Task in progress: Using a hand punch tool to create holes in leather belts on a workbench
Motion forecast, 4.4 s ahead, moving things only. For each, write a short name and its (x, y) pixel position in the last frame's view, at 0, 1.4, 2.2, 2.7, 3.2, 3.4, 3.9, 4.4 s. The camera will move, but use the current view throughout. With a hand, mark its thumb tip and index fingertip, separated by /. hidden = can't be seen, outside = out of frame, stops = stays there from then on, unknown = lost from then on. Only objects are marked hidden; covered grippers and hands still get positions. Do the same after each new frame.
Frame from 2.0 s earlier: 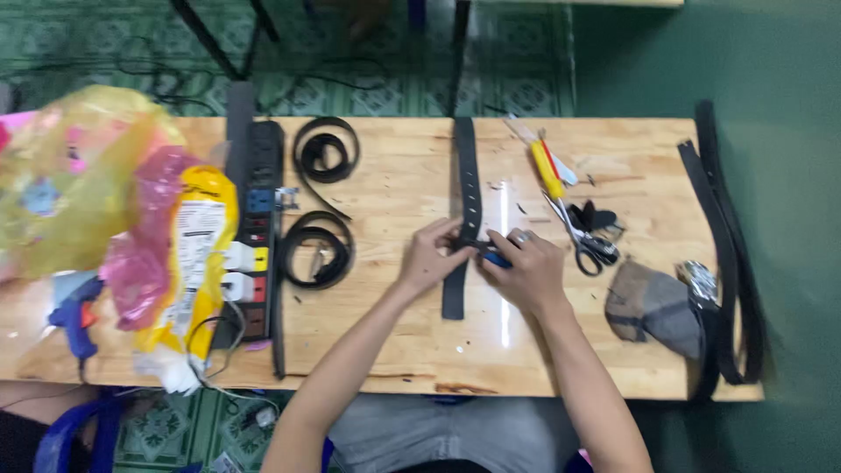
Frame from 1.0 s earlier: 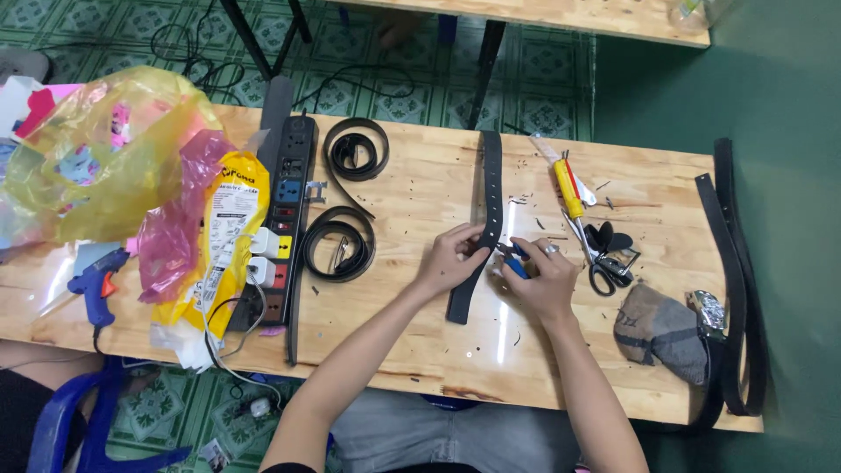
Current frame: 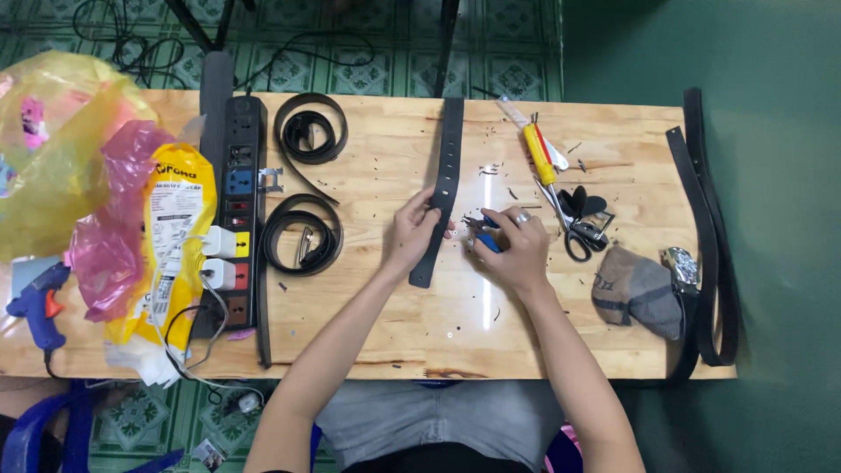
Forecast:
black leather belt strap with holes: (445, 192) (447, 189) (447, 193) (429, 203) (421, 202) (416, 203) (410, 226) (459, 216)
blue-handled cutting pliers: (485, 235) (482, 237) (482, 238) (486, 235) (542, 220) (535, 230) (507, 243) (513, 245)
left hand: (441, 211)/(442, 187) (442, 210)/(446, 188) (446, 214)/(450, 191) (428, 220)/(449, 207) (449, 212)/(452, 194) (442, 205)/(444, 190) (459, 230)/(459, 223) (469, 235)/(452, 246)
right hand: (477, 236)/(482, 212) (472, 237)/(479, 215) (475, 237)/(480, 215) (479, 237)/(486, 214) (527, 202)/(546, 190) (520, 210)/(540, 197) (490, 229)/(508, 211) (493, 239)/(507, 236)

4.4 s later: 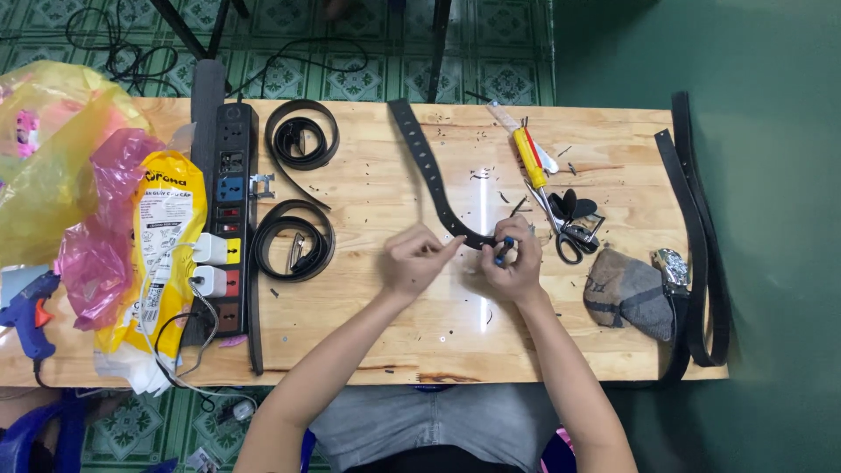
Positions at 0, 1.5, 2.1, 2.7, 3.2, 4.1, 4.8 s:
black leather belt strap with holes: (449, 221) (450, 227) (446, 207) (438, 201) (431, 195) (422, 191) (424, 190)
blue-handled cutting pliers: (503, 250) (506, 247) (485, 252) (488, 244) (486, 245) stops
left hand: (460, 240)/(443, 251) (480, 277)/(471, 268) (467, 253)/(466, 214) (464, 244)/(452, 209) (461, 236)/(447, 210) stops
right hand: (484, 244)/(498, 241) (488, 239)/(496, 228) (461, 255)/(466, 221) (469, 247)/(485, 217) (473, 245)/(489, 234) (475, 235)/(487, 220) (467, 239)/(481, 221)

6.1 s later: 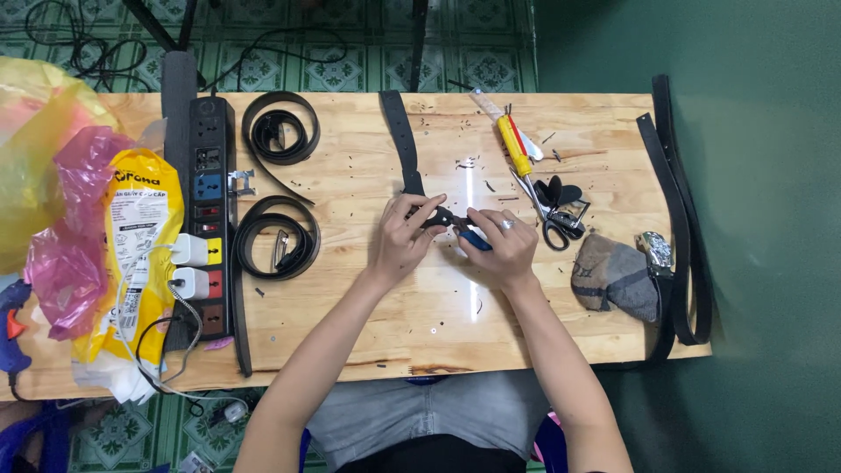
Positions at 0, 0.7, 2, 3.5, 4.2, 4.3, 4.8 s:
black leather belt strap with holes: (414, 188) (411, 187) (410, 183) (418, 189) (433, 194) (435, 193) (441, 196)
left hand: (448, 227)/(446, 197) (447, 227)/(445, 197) (446, 226)/(442, 193) (432, 213)/(438, 201) (438, 219)/(441, 199) stops

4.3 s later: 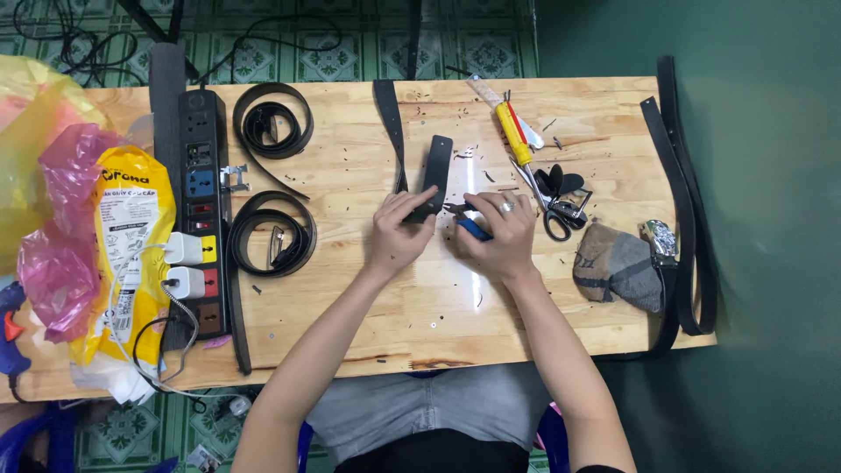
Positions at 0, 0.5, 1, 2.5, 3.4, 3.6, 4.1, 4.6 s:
black leather belt strap with holes: (431, 185) (438, 189) (437, 191) (425, 190) (426, 195) (429, 197) (430, 209) (432, 206)
left hand: (435, 212)/(438, 190) (440, 214)/(444, 191) (440, 213)/(445, 192) (432, 210)/(426, 173) (437, 214)/(418, 171) (437, 216)/(429, 185) stops

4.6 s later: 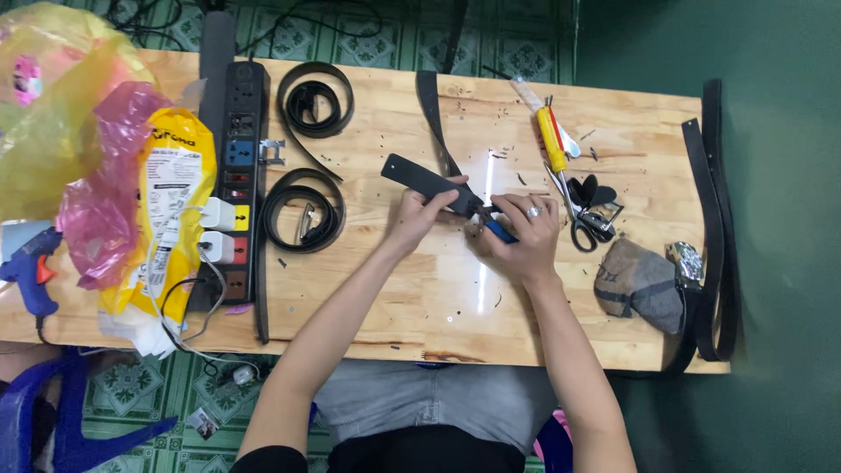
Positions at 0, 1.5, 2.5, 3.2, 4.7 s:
black leather belt strap with holes: (465, 201) (461, 208) (467, 201) (472, 193) (475, 185)

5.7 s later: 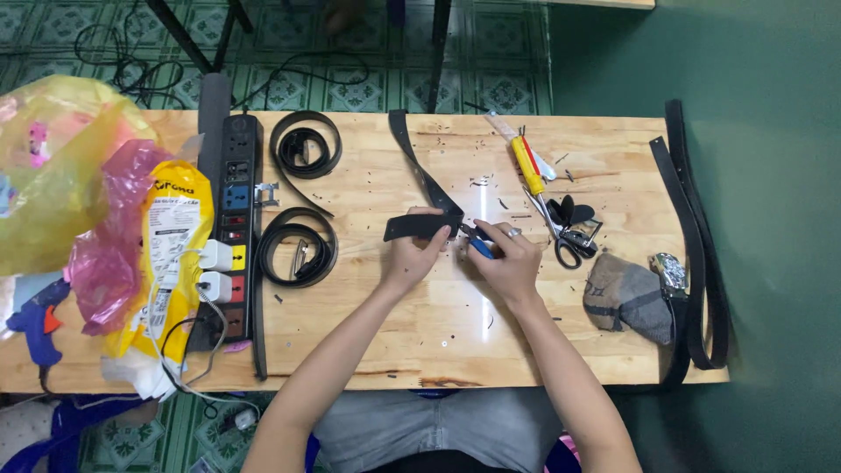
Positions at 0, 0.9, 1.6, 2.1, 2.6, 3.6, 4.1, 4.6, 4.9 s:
black leather belt strap with holes: (451, 217) (424, 210) (430, 203) (423, 206) (423, 208) (441, 218) (435, 217) (422, 214) (427, 220)
blue-handled cutting pliers: (480, 243) (473, 274) (507, 253) (505, 245) (501, 242) (500, 246) (492, 249) (491, 245) (489, 252)
left hand: (447, 228)/(443, 214) (464, 243)/(461, 238) (466, 250)/(470, 231) (459, 243)/(465, 233) (459, 244)/(466, 234) (455, 229)/(430, 192) (447, 225)/(445, 203) (430, 232)/(440, 222) (435, 236)/(443, 228)
right hand: (471, 242)/(476, 224) (461, 262)/(457, 255) (486, 248)/(495, 243) (487, 243)/(492, 236) (489, 243)/(490, 234) (477, 247)/(478, 241) (465, 252)/(465, 238) (473, 248)/(474, 214) (479, 260)/(488, 213)

